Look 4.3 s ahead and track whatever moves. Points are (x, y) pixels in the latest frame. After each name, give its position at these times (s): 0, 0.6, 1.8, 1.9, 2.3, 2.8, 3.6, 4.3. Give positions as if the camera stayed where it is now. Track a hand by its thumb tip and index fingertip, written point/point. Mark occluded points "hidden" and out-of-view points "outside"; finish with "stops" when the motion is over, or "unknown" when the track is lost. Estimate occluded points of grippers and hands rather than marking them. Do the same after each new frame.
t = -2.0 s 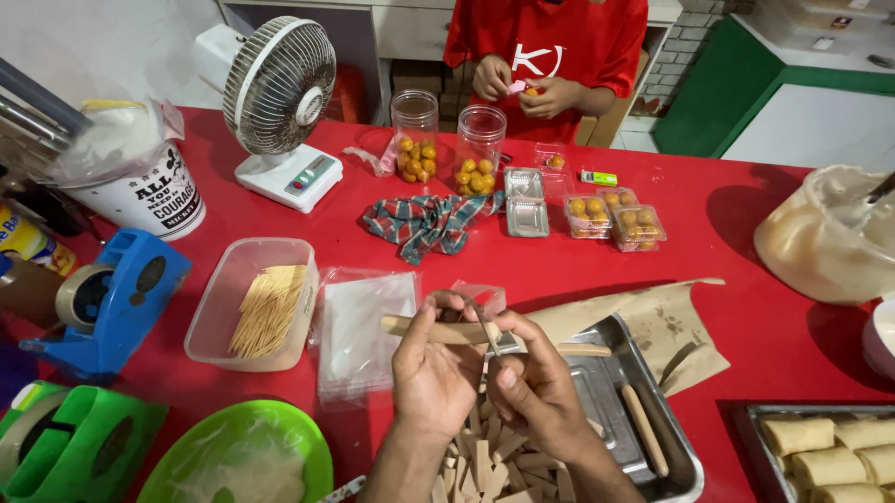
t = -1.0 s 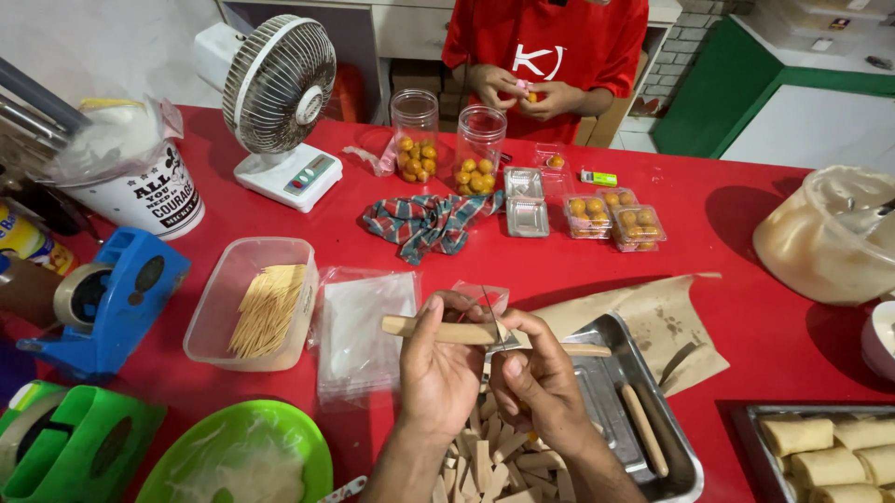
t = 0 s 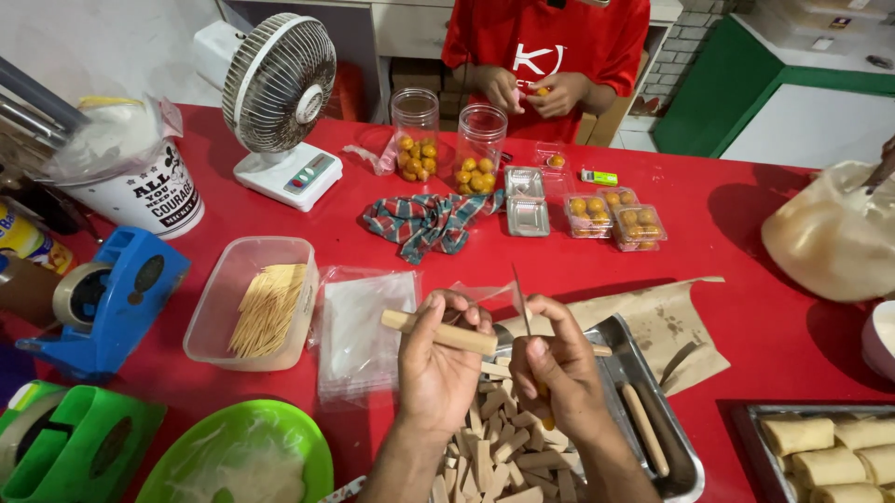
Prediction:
yellow-handled knife: (530, 335) (554, 307) (530, 367) (532, 367) (529, 372) (576, 338) (592, 327) (583, 323)
sausage stick: (439, 333) (445, 339) (458, 350) (462, 353) (463, 352) (468, 339) (465, 343) (489, 356)
clear plastic sausage wrapper: (480, 293) (507, 302) hidden hidden hidden (511, 303) (509, 302) (526, 343)
left hand: (438, 301)/(452, 307) (474, 310)/(487, 293) (508, 342)/(512, 344) (510, 348)/(524, 337) (514, 344)/(519, 348) (516, 332)/(524, 334) (517, 332)/(529, 325) (538, 351)/(544, 321)
right hand: (533, 344)/(521, 310) (554, 336)/(554, 298) (538, 376)/(505, 342) (544, 380)/(514, 343) (536, 384)/(494, 341) (543, 359)/(533, 342) (553, 341)/(558, 355) (539, 343)/(556, 342)

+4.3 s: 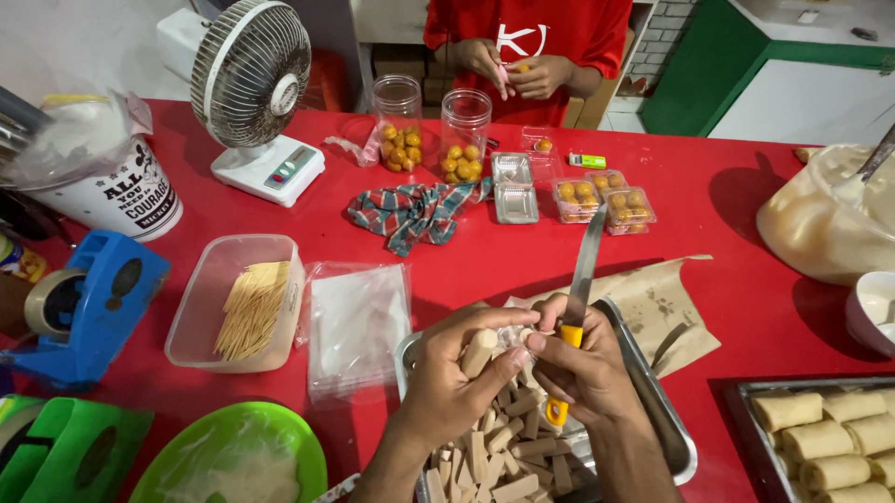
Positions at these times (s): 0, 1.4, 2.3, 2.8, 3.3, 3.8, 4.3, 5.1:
yellow-handled knife: (573, 316) (584, 323) (512, 357) (513, 357) (520, 344) (516, 334) (506, 332) (502, 324)
sausage stick: (477, 356) (474, 334) (482, 342) (491, 346) (495, 348) (445, 330) (444, 340) (460, 344)
clear plastic sausage wrapper: (515, 340) (514, 344) hidden hidden hidden (488, 317) (466, 303) (474, 303)
left hand: (527, 349)/(532, 317) (514, 327)/(506, 331) (474, 335)/(493, 316) (482, 335)/(500, 332) (485, 345)/(512, 330) (479, 306)/(486, 313) (460, 300)/(468, 299) (480, 306)/(475, 312)
right hand: (529, 338)/(546, 336) (519, 343)/(556, 343) (518, 360)/(490, 326) (519, 359)/(500, 338) (525, 351)/(510, 334) (531, 349)/(512, 317) (521, 352)/(496, 313) (509, 342)/(501, 312)

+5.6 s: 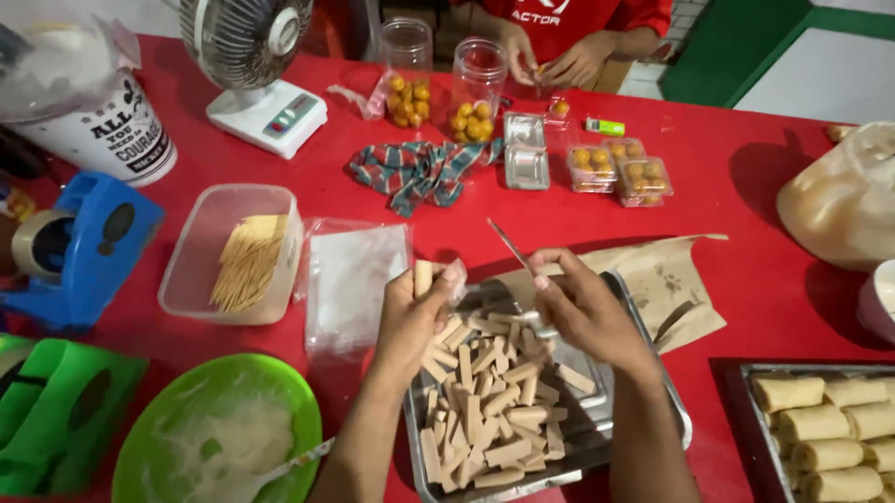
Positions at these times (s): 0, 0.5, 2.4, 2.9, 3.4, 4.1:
yellow-handled knife: (531, 268) (538, 343) (552, 345) (552, 345) (552, 345) (532, 357)
sausage stick: (424, 286) (455, 310) (430, 337) (426, 328) (410, 327) (397, 344)
clear plastic sausage wrapper: (453, 278) (470, 313) (459, 326) (452, 324) (445, 323) (431, 340)
plaid cloth: (420, 170) (420, 170) hidden outside hidden hidden
left hand: (455, 271)/(457, 272) (465, 316)/(462, 309) (452, 321)/(457, 322) (449, 315)/(449, 322) (441, 317)/(441, 317) (425, 333)/(426, 333)
right hand: (541, 285)/(529, 265) (548, 352)/(541, 347) unknown

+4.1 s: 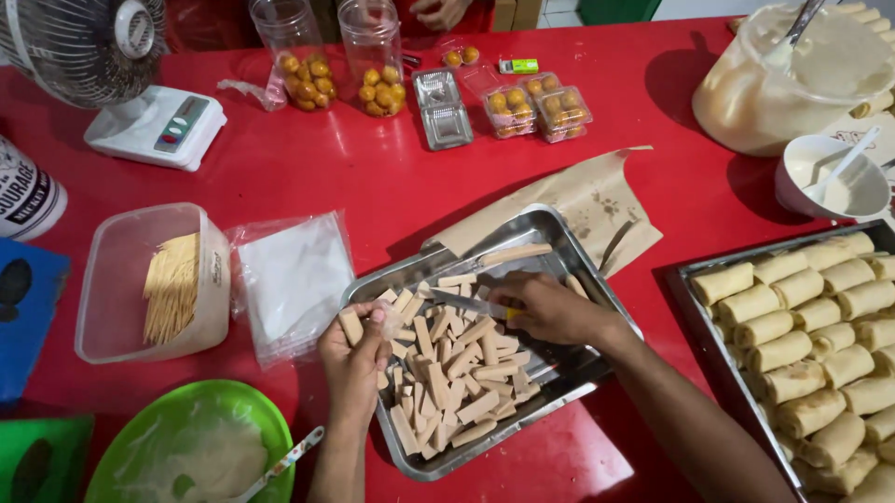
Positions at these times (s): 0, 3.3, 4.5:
yellow-handled knife: (492, 309) (520, 331) (503, 309)
sausage stick: (352, 330) (407, 352) hidden
left hand: (378, 312)/(380, 311) (426, 370)/(409, 319) (437, 409)/(447, 352)

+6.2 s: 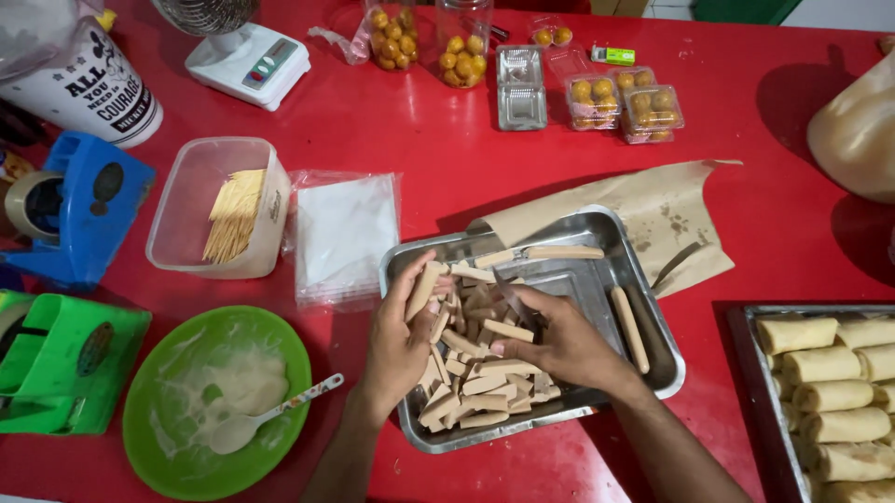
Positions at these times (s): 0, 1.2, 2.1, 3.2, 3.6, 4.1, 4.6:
yellow-handled knife: (523, 310) (560, 299) (581, 322) stops
sausage stick: (421, 291) hidden (368, 380) (410, 387) stops
left hand: (433, 302)/(432, 250) (494, 403)/(500, 371) (379, 390)/(383, 396) (410, 402)/(410, 373) stops
right hand: (482, 347)/(475, 298) (553, 321)/(556, 276) (477, 397)/(458, 306) (478, 382)/(460, 351) (483, 379)/(455, 353) (473, 391)/(447, 353) (499, 352)/(474, 327)

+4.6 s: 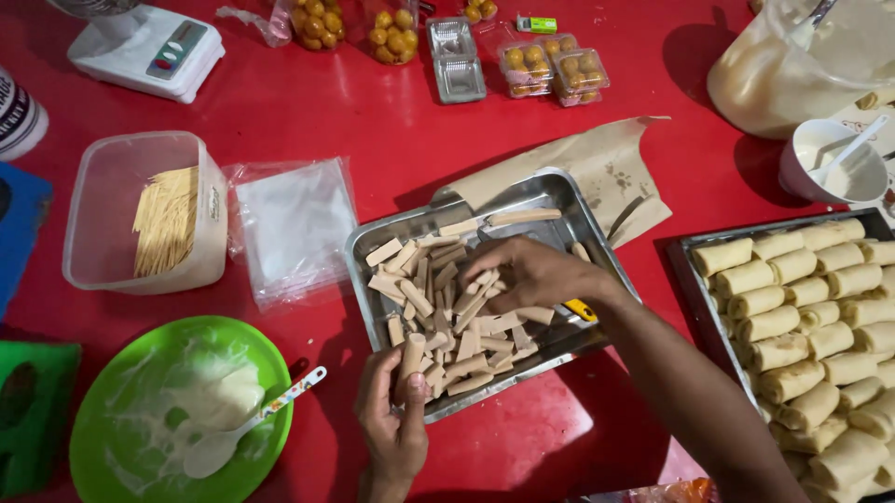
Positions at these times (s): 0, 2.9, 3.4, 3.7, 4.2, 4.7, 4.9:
handful of sausage strips: (478, 293) outside outside hidden hidden hidden hidden
right hand: (484, 313)/(457, 294) outside outside (883, 144)/outside (440, 360)/(385, 284) (434, 356)/(394, 316) (444, 349)/(401, 326)

